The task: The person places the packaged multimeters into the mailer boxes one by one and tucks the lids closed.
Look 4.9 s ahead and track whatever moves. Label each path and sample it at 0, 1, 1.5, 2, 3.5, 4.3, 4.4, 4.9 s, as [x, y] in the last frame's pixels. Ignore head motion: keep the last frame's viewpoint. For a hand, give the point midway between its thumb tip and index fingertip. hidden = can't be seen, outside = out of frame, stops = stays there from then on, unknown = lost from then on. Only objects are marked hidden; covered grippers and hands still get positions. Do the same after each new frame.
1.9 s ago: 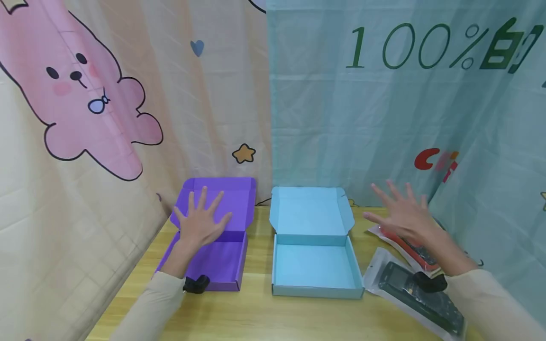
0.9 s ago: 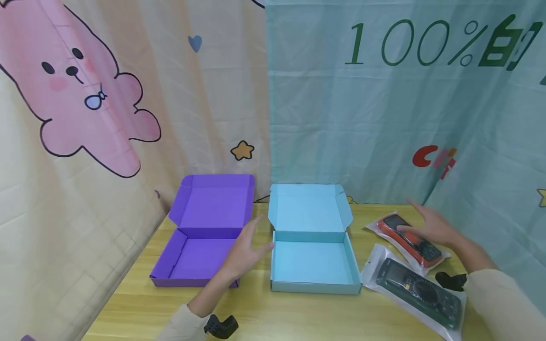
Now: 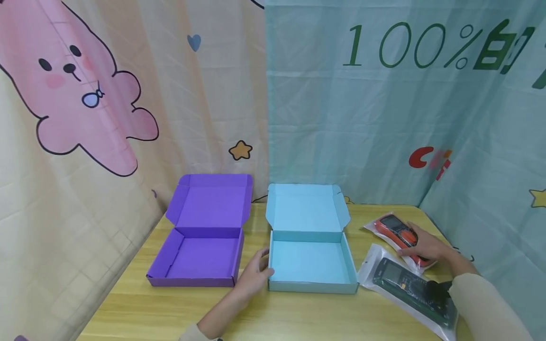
red multimeter in plastic bag: [405, 240] [409, 236] [405, 224] [393, 215] [321, 239] [310, 254] stops
right hand: [404, 239] [416, 237] [414, 227] [399, 216] [324, 241] [311, 255] [310, 257] [309, 260]

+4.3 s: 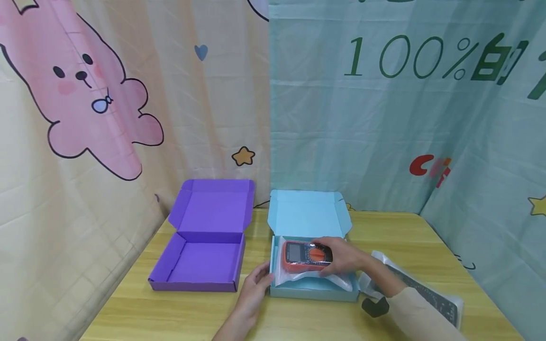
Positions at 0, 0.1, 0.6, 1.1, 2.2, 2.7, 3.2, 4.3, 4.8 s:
left hand: [270, 270] [270, 269] [270, 270] [265, 254] [271, 209] [276, 209] [277, 214] [277, 217] [277, 221]
right hand: [312, 260] [311, 262] [310, 265] [316, 243] [346, 210] [341, 207] [341, 207] [345, 212] [345, 216]

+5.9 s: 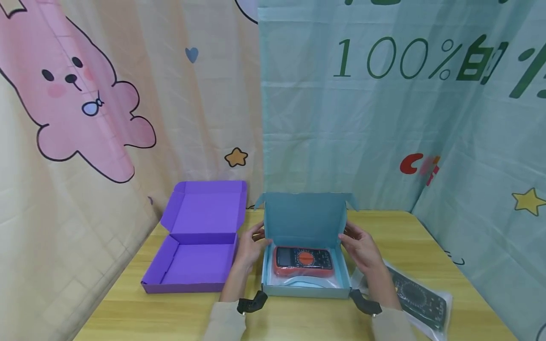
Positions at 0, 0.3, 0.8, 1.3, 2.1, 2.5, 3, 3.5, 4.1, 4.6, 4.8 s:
light blue mailer box: [305, 247] [306, 250] [306, 253] [306, 255] [307, 260] [306, 260] [306, 262] stops
left hand: [266, 231] [265, 235] [265, 237] [265, 238] [263, 242] [253, 230] [257, 230] [259, 238] [261, 250] [260, 261] [260, 263]
right hand: [339, 229] [340, 232] [338, 235] [340, 238] [344, 245] [359, 233] [355, 233] [350, 239] [352, 248] [352, 257] [352, 259]

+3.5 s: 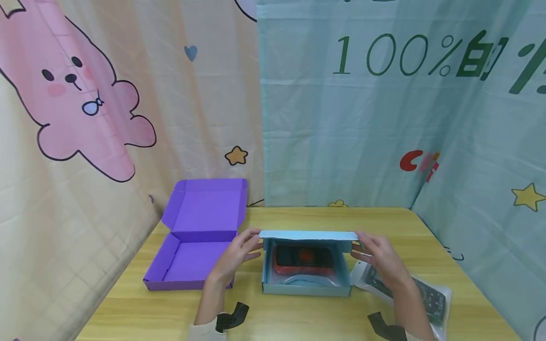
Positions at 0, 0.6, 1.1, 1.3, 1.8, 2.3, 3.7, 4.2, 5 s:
left hand: [260, 236] [262, 247] [261, 258] [261, 260] [262, 262] [263, 265] [263, 278] [261, 288] [261, 297]
right hand: [350, 237] [352, 245] [352, 254] [352, 256] [348, 258] [346, 263] [342, 273] [318, 275] [306, 284]

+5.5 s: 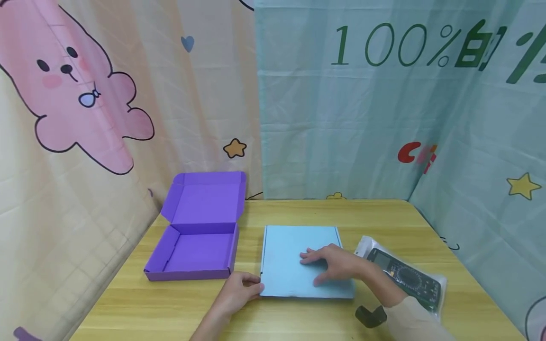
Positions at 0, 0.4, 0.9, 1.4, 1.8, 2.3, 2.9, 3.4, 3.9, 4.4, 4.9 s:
left hand: [260, 287] [261, 283] [266, 261] [284, 266] [287, 273] [287, 272] [287, 272] [273, 266] [268, 269] stops
right hand: [305, 275] [305, 273] [317, 258] [348, 264] [350, 279] [346, 285] [348, 287] [346, 282] [343, 286] stops

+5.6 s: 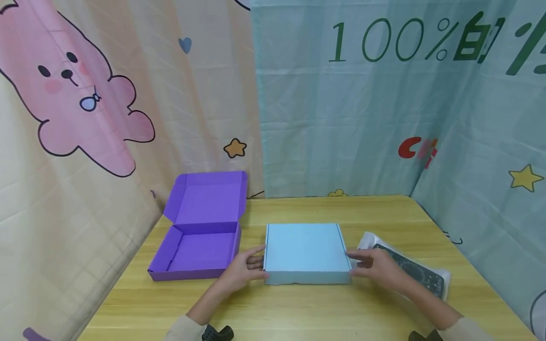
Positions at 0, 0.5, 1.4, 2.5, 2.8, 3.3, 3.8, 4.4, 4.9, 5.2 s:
light blue mailer box: [306, 253] [307, 253] [305, 239] [303, 226] stops
left hand: [266, 261] [265, 260] [267, 248] [269, 232] [269, 230] [268, 230] [266, 225] [249, 199] [216, 199] [190, 211]
right hand: [345, 265] [345, 265] [340, 243] [336, 229] [335, 228] [336, 228] [338, 224] [349, 216] [360, 218] [365, 222]

